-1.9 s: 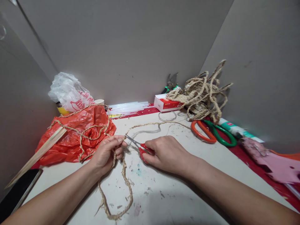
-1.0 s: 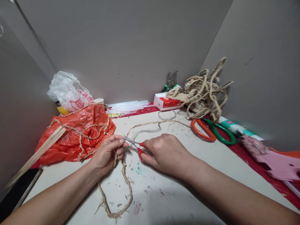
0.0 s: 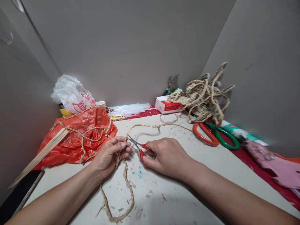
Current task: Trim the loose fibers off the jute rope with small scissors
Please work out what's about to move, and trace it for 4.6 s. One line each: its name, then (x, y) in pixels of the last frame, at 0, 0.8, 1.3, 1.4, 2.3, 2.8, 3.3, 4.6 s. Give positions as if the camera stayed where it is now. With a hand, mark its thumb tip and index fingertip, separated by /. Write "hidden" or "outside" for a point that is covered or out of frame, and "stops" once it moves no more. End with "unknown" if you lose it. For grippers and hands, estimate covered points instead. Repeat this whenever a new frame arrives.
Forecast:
small red-handled scissors: (140, 148) (141, 152) (141, 149) (141, 149) (145, 138) (146, 140) (140, 150) (139, 150)
long braided jute rope: (125, 159) (126, 160) (126, 159) (126, 159) (131, 146) (137, 153) (123, 142) (124, 139)
left hand: (127, 145)/(125, 141) (129, 149)/(125, 145) (127, 144)/(125, 145) (127, 144)/(126, 145) (130, 147)/(133, 152) (136, 154)/(138, 158) (123, 142)/(125, 148) (124, 141)/(125, 142)
right hand: (145, 154)/(151, 156) (145, 157)/(152, 158) (145, 154)/(151, 156) (145, 155)/(151, 156) (138, 144)/(147, 154) (138, 145)/(142, 155) (145, 156)/(151, 159) (143, 155)/(148, 161)

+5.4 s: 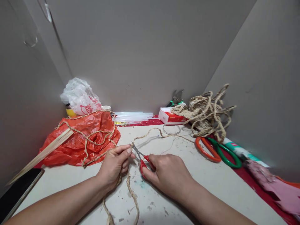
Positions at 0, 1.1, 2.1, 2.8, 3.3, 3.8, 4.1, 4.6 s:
small red-handled scissors: (142, 159) (142, 158) (150, 147) (163, 139) (163, 140) (154, 149) (143, 158) (144, 155)
long braided jute rope: (132, 147) (132, 146) (134, 147) (146, 158) (147, 161) (136, 153) (131, 150) (132, 149)
left hand: (132, 149)/(132, 149) (132, 149)/(132, 147) (134, 151)/(136, 148) (145, 163)/(147, 164) (145, 165)/(151, 171) (138, 156)/(138, 157) (134, 151)/(135, 156) (135, 151)/(137, 149)
right hand: (145, 165)/(152, 168) (145, 163)/(152, 165) (145, 153)/(155, 166) (155, 142)/(157, 152) (153, 144)/(150, 149) (146, 154)/(155, 164) (147, 164)/(151, 169) (148, 161)/(153, 164)

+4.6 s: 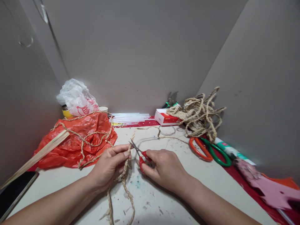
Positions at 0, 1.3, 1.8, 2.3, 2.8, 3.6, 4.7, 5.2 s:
left hand: (132, 152)/(133, 150) (130, 151)/(127, 148) (129, 151)/(127, 148) (132, 153)/(128, 150) (129, 151)/(127, 148) (129, 152)/(129, 150) (126, 150)/(128, 145) (126, 149)/(127, 145)
right hand: (145, 161)/(149, 164) (143, 163)/(152, 163) (143, 164)/(151, 169) (141, 166)/(150, 166) (144, 163)/(151, 170) (146, 158)/(152, 163) stops

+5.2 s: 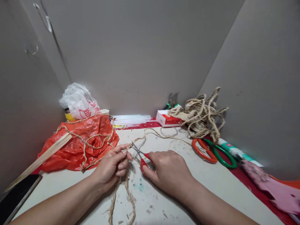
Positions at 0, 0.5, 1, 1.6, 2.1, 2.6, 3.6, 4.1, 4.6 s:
long braided jute rope: (127, 149) (128, 148) (128, 149) (126, 148) (129, 149) (129, 151) (125, 151) (125, 154) (134, 164)
left hand: (127, 152)/(129, 147) (128, 152)/(129, 147) (129, 152)/(130, 147) (129, 150)/(127, 148) (131, 151)/(129, 149) (132, 153)/(130, 150) (128, 152)/(127, 148) (128, 155)/(126, 152) (134, 168)/(136, 163)
right hand: (145, 163)/(152, 164) (146, 162)/(153, 168) (148, 162)/(154, 170) (146, 167)/(152, 168) (146, 165)/(152, 164) (146, 164)/(152, 168) (146, 167)/(154, 174) (142, 164)/(154, 172) (138, 157)/(144, 166)

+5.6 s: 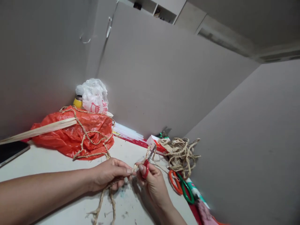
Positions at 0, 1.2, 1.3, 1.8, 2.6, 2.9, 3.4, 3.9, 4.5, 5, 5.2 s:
small red-handled scissors: (147, 163) (133, 172) (132, 172) (132, 174) (131, 175) (130, 176) (134, 170) (149, 161) (150, 160) (136, 169) (134, 170)
long braided jute rope: (134, 169) (125, 157) (125, 158) (125, 159) (124, 160) (124, 163) (125, 159) (135, 171) (136, 174) (124, 158) (123, 157)
left hand: (134, 172)/(133, 180) (127, 159)/(125, 161) (128, 161)/(126, 162) (127, 162)/(124, 163) (126, 162)/(125, 164) (127, 165)/(126, 170) (128, 160)/(127, 163) (135, 170)/(134, 173) (137, 175)/(136, 179) (126, 157)/(128, 156) (125, 156)/(127, 153)
right hand: (140, 165)/(136, 166) (135, 178)/(141, 184) (135, 179)/(140, 185) (134, 179)/(138, 185) (134, 181)/(138, 190) (133, 180)/(138, 190) (134, 174)/(140, 187) (141, 162)/(142, 172) (144, 160)/(145, 170) (137, 175)/(144, 181) (136, 175)/(141, 180)

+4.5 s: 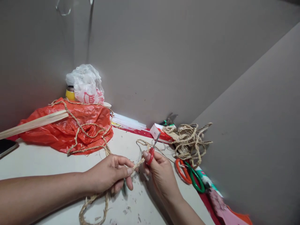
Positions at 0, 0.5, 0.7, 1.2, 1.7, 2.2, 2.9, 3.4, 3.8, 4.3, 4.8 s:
small red-handled scissors: (152, 151) (137, 161) (135, 162) (136, 161) (134, 162) (135, 162) (142, 155) (153, 149) (153, 149) (150, 151) (136, 160)
long braided jute rope: (136, 167) (122, 150) (121, 149) (122, 149) (123, 151) (123, 150) (131, 164) (134, 162) (134, 164) (132, 159) (125, 151)
left hand: (136, 169)/(136, 172) (124, 150)/(127, 148) (123, 148)/(125, 145) (123, 149)/(126, 148) (125, 152)/(125, 149) (124, 152)/(125, 149) (131, 172)/(131, 168) (133, 165)/(134, 169) (134, 165)/(135, 167) (132, 160)/(136, 160) (125, 153)/(128, 149)
right hand: (145, 151)/(147, 162) (139, 167)/(146, 173) (137, 168)/(144, 172) (138, 167)/(144, 172) (136, 168)/(142, 173) (137, 168)/(142, 177) (137, 157)/(138, 169) (146, 152)/(143, 155) (146, 152)/(144, 155) (143, 153)/(143, 162) (137, 167)/(143, 172)

